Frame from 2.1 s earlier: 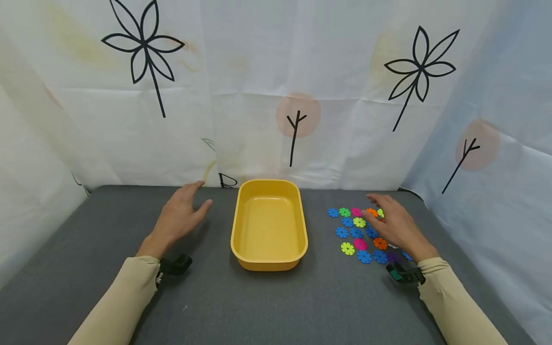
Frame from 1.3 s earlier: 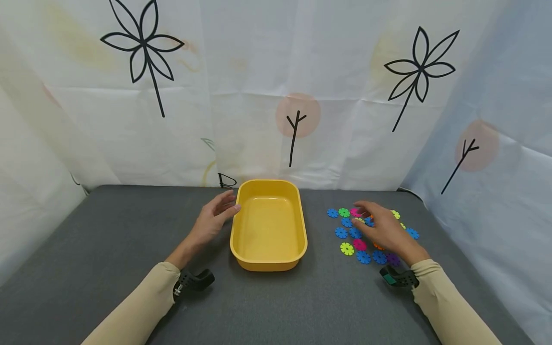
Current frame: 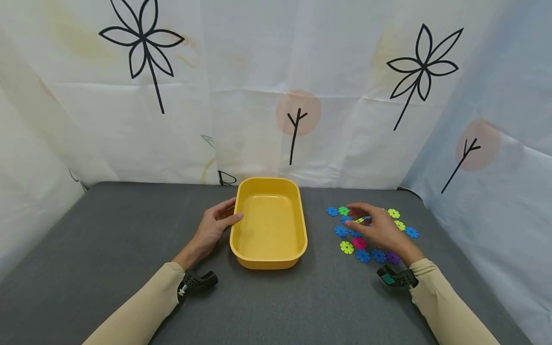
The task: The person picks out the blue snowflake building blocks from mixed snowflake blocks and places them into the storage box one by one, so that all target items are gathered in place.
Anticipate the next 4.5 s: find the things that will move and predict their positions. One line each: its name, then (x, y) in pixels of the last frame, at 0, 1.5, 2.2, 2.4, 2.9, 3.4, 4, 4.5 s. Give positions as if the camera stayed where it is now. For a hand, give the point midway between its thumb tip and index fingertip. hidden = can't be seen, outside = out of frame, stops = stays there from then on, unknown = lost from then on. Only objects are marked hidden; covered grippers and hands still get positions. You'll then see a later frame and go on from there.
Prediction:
right hand: (346, 216) (338, 204) (334, 210) (333, 211) stops

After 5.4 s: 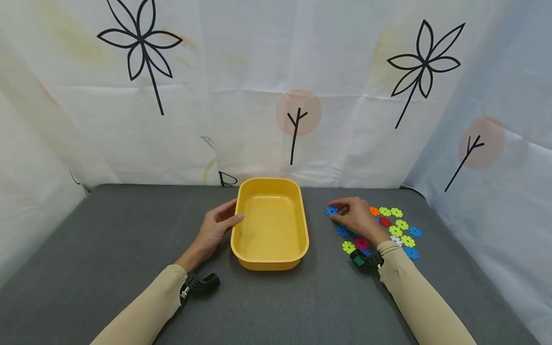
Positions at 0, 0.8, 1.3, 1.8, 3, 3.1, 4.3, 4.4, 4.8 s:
blue snowflake block: (331, 211) (332, 211) (332, 206) (333, 203) (306, 180) (299, 177) (257, 182) (257, 184) (256, 189)
right hand: (330, 212) (330, 212) (331, 208) (331, 205) (305, 181) (298, 179) (255, 183) (254, 184) (251, 189)

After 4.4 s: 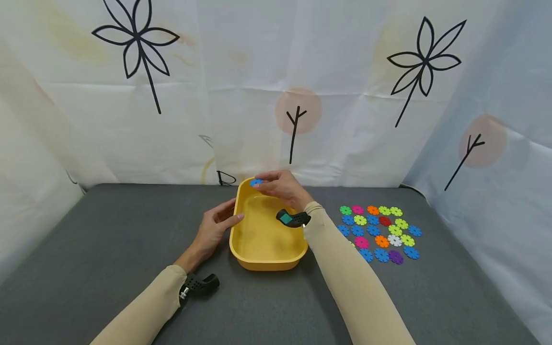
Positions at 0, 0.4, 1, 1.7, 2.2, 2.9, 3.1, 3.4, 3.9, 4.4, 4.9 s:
blue snowflake block: (256, 183) (255, 188) (252, 194) (252, 199) stops
right hand: (253, 183) (249, 189) (249, 195) (250, 198) (251, 200) (252, 200) (253, 200) (253, 199) (253, 198) (253, 195) (253, 185)

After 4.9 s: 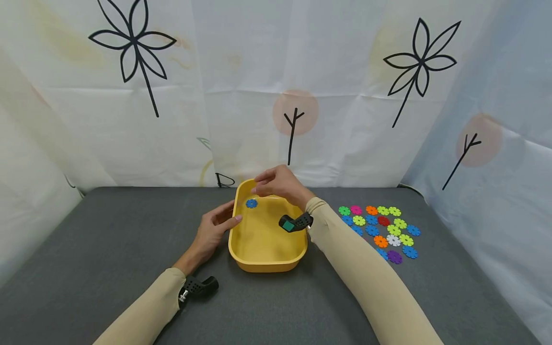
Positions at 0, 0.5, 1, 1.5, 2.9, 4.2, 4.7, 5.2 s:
right hand: (252, 186) (276, 182) (312, 197) (335, 213) (340, 230) stops

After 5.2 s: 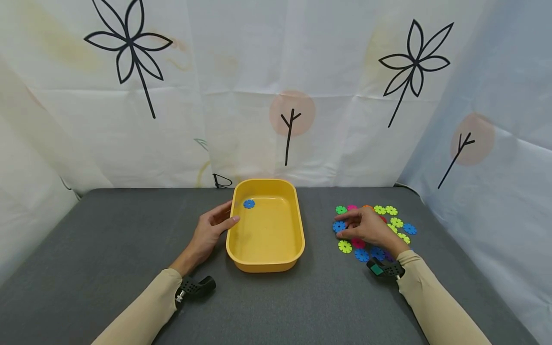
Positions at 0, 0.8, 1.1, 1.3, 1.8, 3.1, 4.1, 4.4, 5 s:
blue snowflake block: (339, 226) (329, 206) (316, 195) (308, 192) (288, 183) (252, 198) (249, 210) stops
right hand: (336, 230) (328, 207) (314, 197) (306, 194) (284, 184) (246, 199) (247, 210) stops

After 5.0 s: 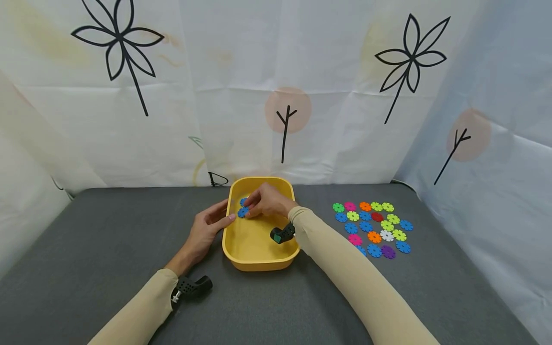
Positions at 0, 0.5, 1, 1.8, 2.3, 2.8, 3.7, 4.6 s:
right hand: (244, 213) (244, 213) (242, 208) (246, 196) (266, 195) (294, 199) (331, 206) (340, 213)

